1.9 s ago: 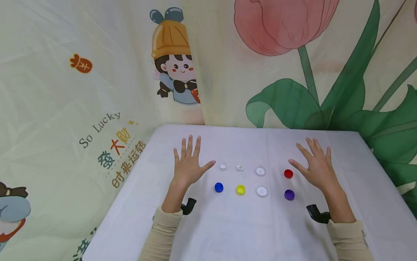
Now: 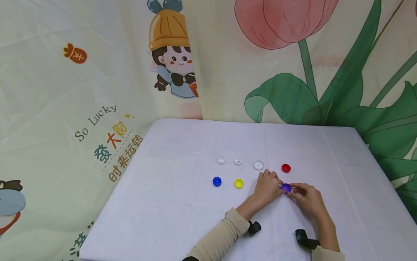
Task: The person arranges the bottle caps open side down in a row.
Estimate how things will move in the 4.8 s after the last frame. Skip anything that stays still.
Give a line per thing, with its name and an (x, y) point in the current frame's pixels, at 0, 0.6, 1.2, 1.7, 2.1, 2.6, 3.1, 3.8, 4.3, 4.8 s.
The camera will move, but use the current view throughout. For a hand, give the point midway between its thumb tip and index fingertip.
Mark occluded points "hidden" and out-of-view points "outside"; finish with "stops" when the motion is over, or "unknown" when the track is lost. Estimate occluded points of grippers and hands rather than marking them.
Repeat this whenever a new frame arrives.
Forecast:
purple bottle cap: (286, 188) (284, 174) (279, 170) (277, 171) (275, 172) stops
left hand: (272, 186) (270, 174) (263, 168) (259, 166) (259, 171) stops
right hand: (276, 187) (276, 176) (269, 170) (267, 171) stops

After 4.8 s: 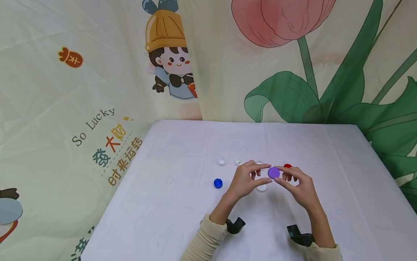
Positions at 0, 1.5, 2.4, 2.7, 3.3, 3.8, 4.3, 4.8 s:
purple bottle cap: (274, 173) (288, 184) stops
red bottle cap: (287, 166) (287, 166) (287, 166) (287, 166) (287, 167) (287, 158) (284, 149) (278, 149)
left hand: (259, 172) (274, 183) (275, 167) (274, 163) (272, 166) (273, 158) (270, 150) (263, 151)
right hand: (266, 174) (278, 183) (284, 167) (282, 161) (277, 167) (277, 158) (276, 151) (271, 152)

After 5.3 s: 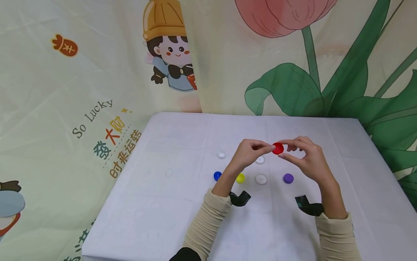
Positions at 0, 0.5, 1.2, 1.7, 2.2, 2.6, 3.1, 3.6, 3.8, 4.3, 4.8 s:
red bottle cap: (278, 149) (277, 149) (275, 146) (276, 149) (277, 149) (279, 150) (286, 144) (288, 151) (286, 155) (286, 159) (286, 159)
left hand: (261, 148) (260, 149) (259, 146) (261, 149) (262, 150) (263, 149) (270, 145) (273, 151) (272, 156) (270, 160) (263, 150)
right hand: (268, 150) (267, 151) (269, 150) (269, 151) (268, 150) (270, 150) (278, 145) (277, 151) (276, 156) (276, 160) (274, 155)

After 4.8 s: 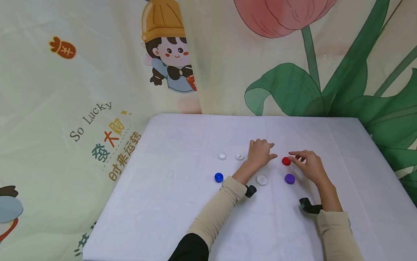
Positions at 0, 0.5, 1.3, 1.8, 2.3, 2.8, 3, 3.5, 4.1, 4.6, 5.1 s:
large white bottle cap: (261, 180) (261, 180) (265, 174) (267, 164) (269, 163) (269, 163) (269, 163) (268, 165) (267, 163) (267, 162) (268, 165)
left hand: (263, 151) (250, 168) (251, 172) (253, 164) (254, 164) (254, 162) (251, 160) (253, 165) (251, 164) (253, 162) (255, 165)
right hand: (275, 156) (257, 172) (255, 174) (257, 164) (260, 164) (260, 164) (261, 165) (260, 166) (259, 165) (262, 164) (259, 163)

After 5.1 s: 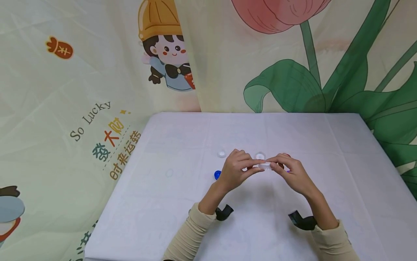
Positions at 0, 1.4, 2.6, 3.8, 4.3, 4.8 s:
large white bottle cap: (265, 165) (265, 160) (262, 176) stops
large white bottle cap: (260, 157) (260, 157) (260, 157) (259, 158) (261, 146) (259, 148)
left hand: (252, 165) (250, 161) (248, 174) (246, 157) (248, 146) (245, 148)
right hand: (256, 163) (256, 160) (252, 175) (249, 156) (252, 146) (252, 148)

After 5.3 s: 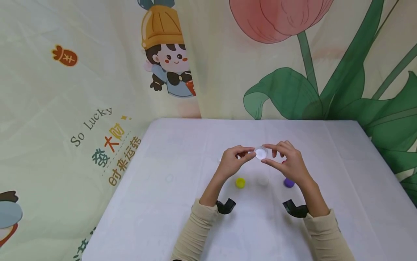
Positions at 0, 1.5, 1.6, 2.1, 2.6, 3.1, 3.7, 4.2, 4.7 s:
large white bottle cap: (261, 153) (259, 155) (258, 157) (257, 158) (260, 155) (262, 147) (261, 160) (261, 162) hidden
left hand: (244, 152) (243, 156) (243, 157) (241, 158) (243, 157) (247, 149) (247, 160) (244, 160) (229, 154)
right hand: (251, 154) (251, 157) (250, 157) (248, 158) (250, 155) (253, 148) (251, 160) (252, 162) (240, 157)

